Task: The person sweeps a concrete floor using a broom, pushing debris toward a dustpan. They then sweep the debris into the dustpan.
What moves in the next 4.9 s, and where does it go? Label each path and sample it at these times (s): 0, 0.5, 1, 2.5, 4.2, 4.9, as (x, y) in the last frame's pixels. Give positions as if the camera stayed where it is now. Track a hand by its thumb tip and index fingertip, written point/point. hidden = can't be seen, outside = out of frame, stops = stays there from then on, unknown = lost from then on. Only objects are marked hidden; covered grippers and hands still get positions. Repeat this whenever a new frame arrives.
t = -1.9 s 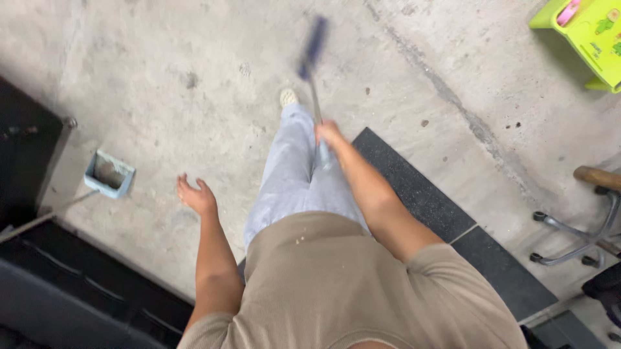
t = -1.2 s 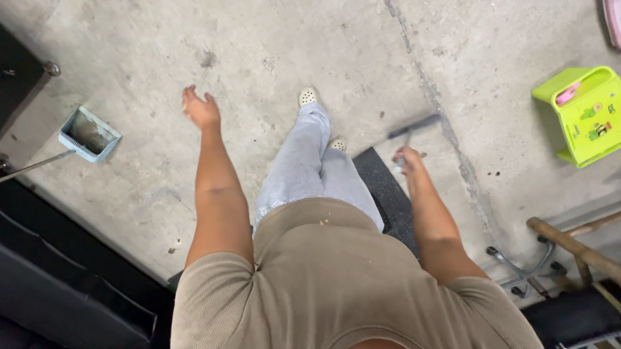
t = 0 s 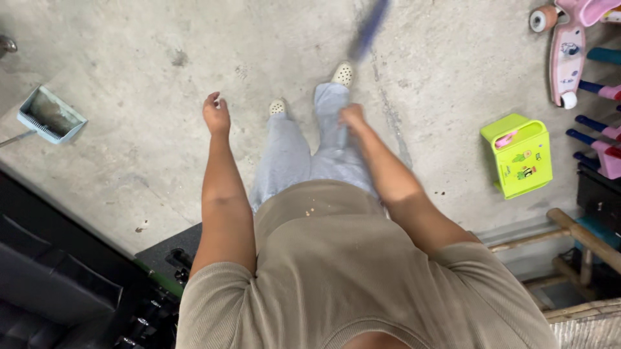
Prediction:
broom with blue bristles: (353, 73) (452, 42) (374, 3) outside outside outside
left hand: (223, 97)/(219, 90) (294, 15)/outside outside outside outside outside
right hand: (341, 108)/(341, 109) (445, 100)/(447, 90) (359, 54)/(362, 50) outside outside outside

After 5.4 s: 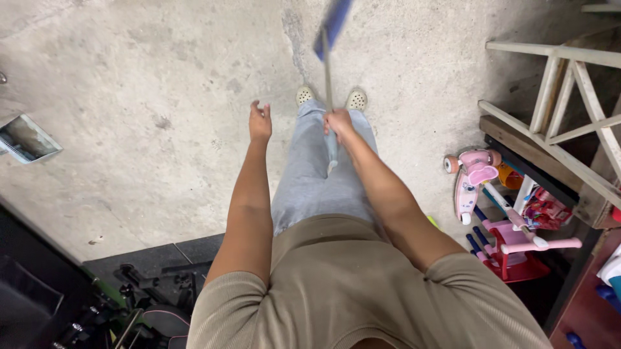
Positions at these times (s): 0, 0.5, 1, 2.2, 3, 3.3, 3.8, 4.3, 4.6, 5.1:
broom with blue bristles: (328, 78) (407, 91) (342, 37) outside outside outside (298, 72) (249, 135) (193, 59) (186, 182)
left hand: (268, 103)/(257, 99) (234, 97)/(226, 91) (230, 103)/(221, 102) (291, 31)/(278, 30) (298, 88)/(290, 90) (296, 131)/(291, 134) (272, 172)/(270, 172) (260, 214)/(261, 212) (264, 215)/(266, 213) (236, 215)/(242, 213)
right hand: (328, 117)/(328, 118) (385, 124)/(383, 125) (363, 93)/(362, 81) outside (470, 11)/(474, 10) outside (347, 101)/(350, 103) (272, 123)/(277, 124) (233, 74)/(240, 75) (201, 169)/(202, 164)

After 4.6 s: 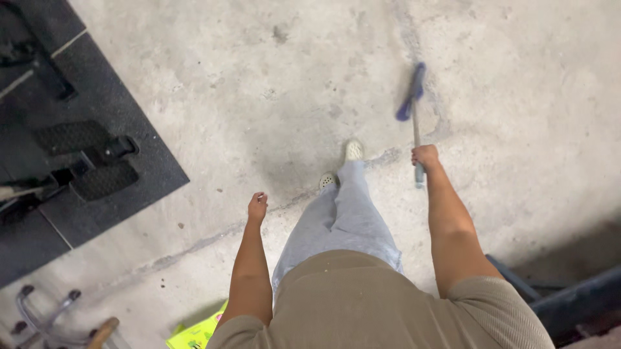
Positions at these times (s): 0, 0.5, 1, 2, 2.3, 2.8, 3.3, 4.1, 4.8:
broom with blue bristles: (415, 118) (287, 104) (438, 43) outside outside outside outside outside outside
left hand: (268, 191)/(265, 189) (265, 164)/(263, 166) (266, 92)/(264, 91) (193, 9)/(195, 11) (197, 3)/(199, 7) outside outside outside outside
right hand: (407, 151)/(408, 156) (312, 123)/(310, 119) (424, 78)/(425, 82) (365, 19)/(364, 21) (278, 21)/(281, 20) outside outside outside outside

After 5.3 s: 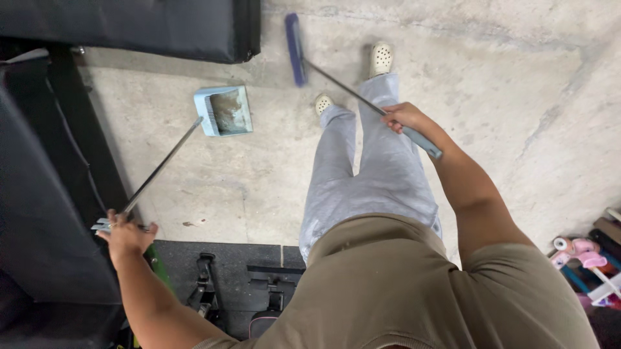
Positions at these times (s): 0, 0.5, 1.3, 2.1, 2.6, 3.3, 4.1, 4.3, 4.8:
broom with blue bristles: (342, 86) outside outside (435, 156) (463, 35) (516, 153) (606, 123) (608, 48) (540, 124)
light blue long-handled dustpan: (223, 111) (262, 106) (352, 18) outside outside outside outside outside outside
left hand: (154, 219)/(134, 214) (191, 232)/(186, 236) (272, 109)/(273, 120) outside outside outside outside outside outside
right hand: (386, 118)/(382, 109) outside (437, 10)/(433, 2) (396, 195)/(393, 198) (429, 43)/(427, 43) (495, 146)/(490, 150) (576, 114)/(571, 121) (588, 52)/(583, 56) (491, 164)/(489, 159)

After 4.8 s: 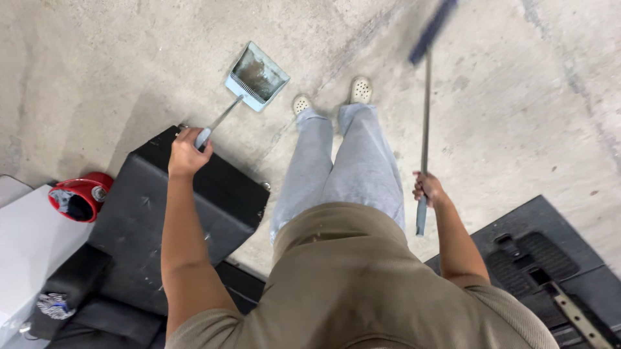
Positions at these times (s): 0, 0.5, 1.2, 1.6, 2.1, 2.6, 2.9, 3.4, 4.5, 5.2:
broom with blue bristles: (427, 111) (316, 89) (375, 77) outside (302, 104) (260, 42) (234, 163) (211, 64) (139, 78) (129, 62)
light blue long-handled dustpan: (257, 78) (246, 81) (232, 75) (217, 73) (140, 72) (100, 165) (76, 173) (54, 204) outside outside
left hand: (208, 140)/(203, 131) (188, 145)/(177, 133) (229, 165)/(225, 159) (221, 181)/(220, 183) (164, 171)/(173, 175) (96, 192)/(108, 194) (78, 200)/(87, 204) (60, 217)/(69, 218) outside outside
right hand: (418, 176)/(413, 173) (306, 130)/(310, 129) (364, 90)/(364, 89) (354, 42)/(356, 50) (328, 99)/(327, 97) (303, 71)/(298, 60) (260, 161)/(263, 158) (240, 90)/(246, 86) (172, 109)/(178, 111) (152, 74)/(157, 77)

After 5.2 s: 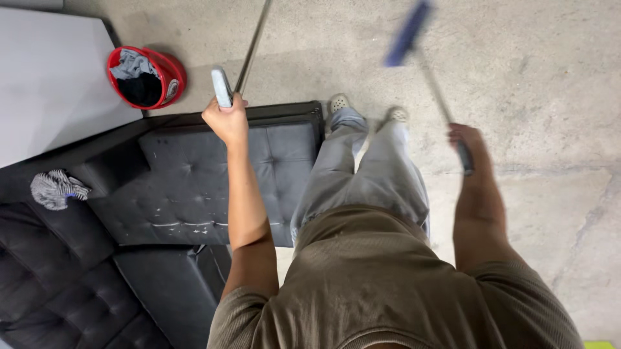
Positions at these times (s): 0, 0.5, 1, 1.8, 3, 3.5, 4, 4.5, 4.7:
broom with blue bristles: (434, 87) (303, 102) outside (365, 28) (202, 62) outside outside outside outside
light blue long-handled dustpan: (252, 47) (238, 16) outside outside outside outside outside outside outside
left hand: (234, 93)/(235, 99) (218, 76)/(223, 80) (222, 50)/(227, 55) outside outside (33, 6)/(41, 16) (34, 23)/(42, 38) outside outside
right hand: (449, 120)/(443, 120) (323, 134)/(325, 127) outside (389, 72)/(390, 67) (220, 71)/(228, 76) (361, 7)/(358, 11) outside outside outside

